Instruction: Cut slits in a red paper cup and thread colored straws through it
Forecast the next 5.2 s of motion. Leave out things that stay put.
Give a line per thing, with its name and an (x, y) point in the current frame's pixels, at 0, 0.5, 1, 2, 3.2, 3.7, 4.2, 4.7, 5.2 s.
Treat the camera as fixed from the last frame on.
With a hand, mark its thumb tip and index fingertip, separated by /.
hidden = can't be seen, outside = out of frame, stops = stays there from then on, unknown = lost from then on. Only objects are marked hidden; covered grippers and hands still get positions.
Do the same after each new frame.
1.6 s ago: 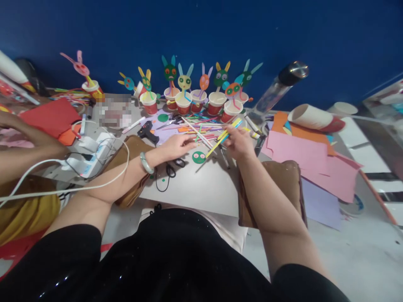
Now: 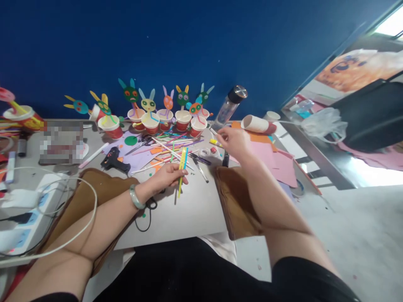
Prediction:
bunch of yellow and blue straws: (183, 168) (183, 169) (184, 170) (180, 164) (171, 156) (164, 151) (163, 150) (161, 146) (155, 152)
red paper cup: (251, 123) (252, 123) (251, 126) (238, 123) (206, 158) (201, 157) (201, 161) (196, 145) (211, 139)
left hand: (193, 172)/(185, 176) (192, 172)/(184, 176) (192, 172)/(184, 176) (186, 169)/(183, 169) (173, 152)/(173, 157) (168, 150)/(167, 150) (171, 154)/(167, 148) (166, 151)/(162, 144) (153, 146)/(155, 140)
right hand: (216, 137)/(217, 136) (240, 112)/(242, 111) (240, 114)/(241, 111) (244, 129)/(250, 129) (208, 137)/(212, 150) (206, 139)/(205, 148) (202, 141)/(209, 152) (200, 143)/(205, 147) (211, 141)/(217, 143)

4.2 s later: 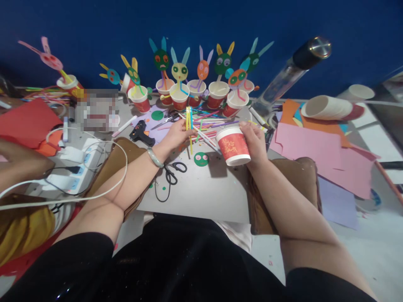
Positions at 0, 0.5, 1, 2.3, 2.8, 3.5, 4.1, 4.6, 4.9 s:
bunch of yellow and blue straws: (190, 128) (187, 124) (179, 132) (178, 125) (173, 124) stops
red paper cup: (234, 145) (231, 124) (251, 119) (268, 122) (271, 121) (261, 116) (255, 118) stops
left hand: (198, 133)/(194, 126) (192, 129)/(189, 122) (180, 124)/(182, 116) (176, 139)/(179, 139) (180, 142)/(181, 144) (177, 139)/(181, 139) (178, 140)/(185, 139) (176, 140)/(182, 137) (178, 137)/(181, 135)
right hand: (241, 119)/(245, 135) (237, 123)/(242, 129) (250, 123)/(258, 125) (270, 124)/(275, 119) (274, 122)/(276, 119) (266, 124)/(265, 120) (258, 125)/(260, 118) (189, 143)/(186, 144) (183, 142)/(182, 142)

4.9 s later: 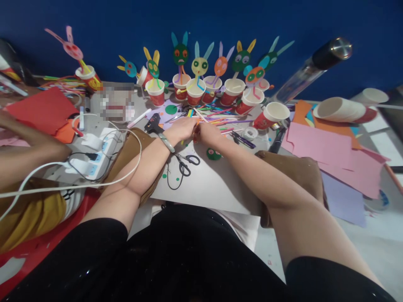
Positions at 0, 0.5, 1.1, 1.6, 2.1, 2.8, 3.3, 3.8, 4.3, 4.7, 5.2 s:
small orange paper piece: (196, 130) (205, 136) (215, 136) (218, 131) (220, 134) (219, 131) (219, 133) (220, 130) stops
left hand: (192, 131)/(194, 130) (197, 137)/(202, 136) (216, 141)/(214, 140) (218, 134)/(216, 129) (218, 140)/(222, 129) (219, 135)/(219, 133) (219, 134)/(220, 135) (220, 130)/(218, 135) (221, 129)/(218, 135) (224, 118)/(217, 128) (220, 129)/(216, 134)
right hand: (195, 137)/(195, 136) (201, 134)/(207, 138) (215, 132)/(219, 134) (221, 130)/(226, 133) (219, 132)/(223, 135) (220, 130)/(224, 133) (219, 131)/(224, 133) (221, 128)/(224, 135) (217, 133)/(215, 140) (218, 131)/(217, 139) (215, 133)/(215, 141)

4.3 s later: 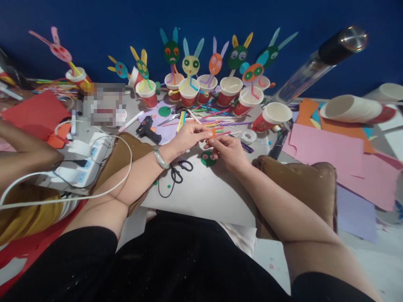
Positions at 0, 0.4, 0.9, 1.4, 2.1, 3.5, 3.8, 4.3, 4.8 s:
small orange paper piece: (212, 133) (212, 133) (211, 134) (211, 137) (208, 141) (211, 147) (211, 148) (213, 155) (217, 164)
left hand: (213, 134)/(210, 140) (216, 122)/(209, 133) (212, 133)/(208, 139) (212, 133)/(208, 138) (211, 134)/(204, 136) (214, 141)/(210, 141) (212, 141)/(209, 142) (214, 148)/(212, 150) (220, 158)/(217, 162)
right hand: (206, 139)/(207, 146) (208, 137)/(209, 144) (205, 139)/(207, 146) (203, 141)/(206, 149) (230, 118)/(229, 129) (192, 214)/(188, 176) (202, 179)/(215, 154) (201, 178)/(206, 180) (208, 163)/(212, 167)

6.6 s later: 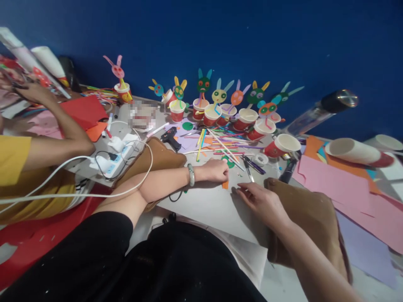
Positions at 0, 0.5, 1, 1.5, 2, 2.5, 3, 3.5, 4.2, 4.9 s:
left hand: (223, 178)/(223, 182) (223, 178)/(222, 183) (223, 178)/(223, 182) (224, 178)/(222, 181) (224, 178)/(222, 181) (223, 179)/(222, 181) (224, 179)/(222, 180) (225, 179)/(216, 173) (226, 180)/(213, 171) (228, 180)/(213, 171)
right hand: (238, 189)/(236, 187) (222, 198)/(223, 187) (218, 202)/(222, 186) (219, 201)/(224, 187) (218, 201)/(223, 187) (218, 203)/(224, 187) (218, 204)/(221, 186) (218, 205)/(221, 186) (258, 188)/(255, 182) (282, 149)/(291, 161)

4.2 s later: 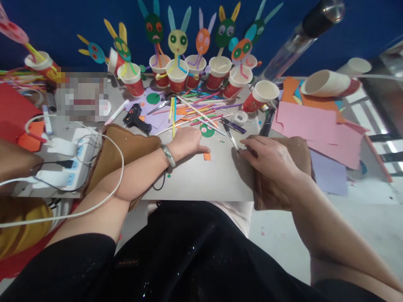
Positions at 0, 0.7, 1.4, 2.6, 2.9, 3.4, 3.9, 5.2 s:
yellow utility knife: hidden hidden (236, 152) (211, 156) (216, 160) (221, 157) stops
right hand: (240, 150)/(237, 144) (260, 100)/(270, 111) (226, 158)/(228, 156) (207, 160)/(206, 158) (209, 163)/(211, 161) (213, 160)/(216, 160) (216, 159)/(219, 159) (212, 160)/(215, 159)

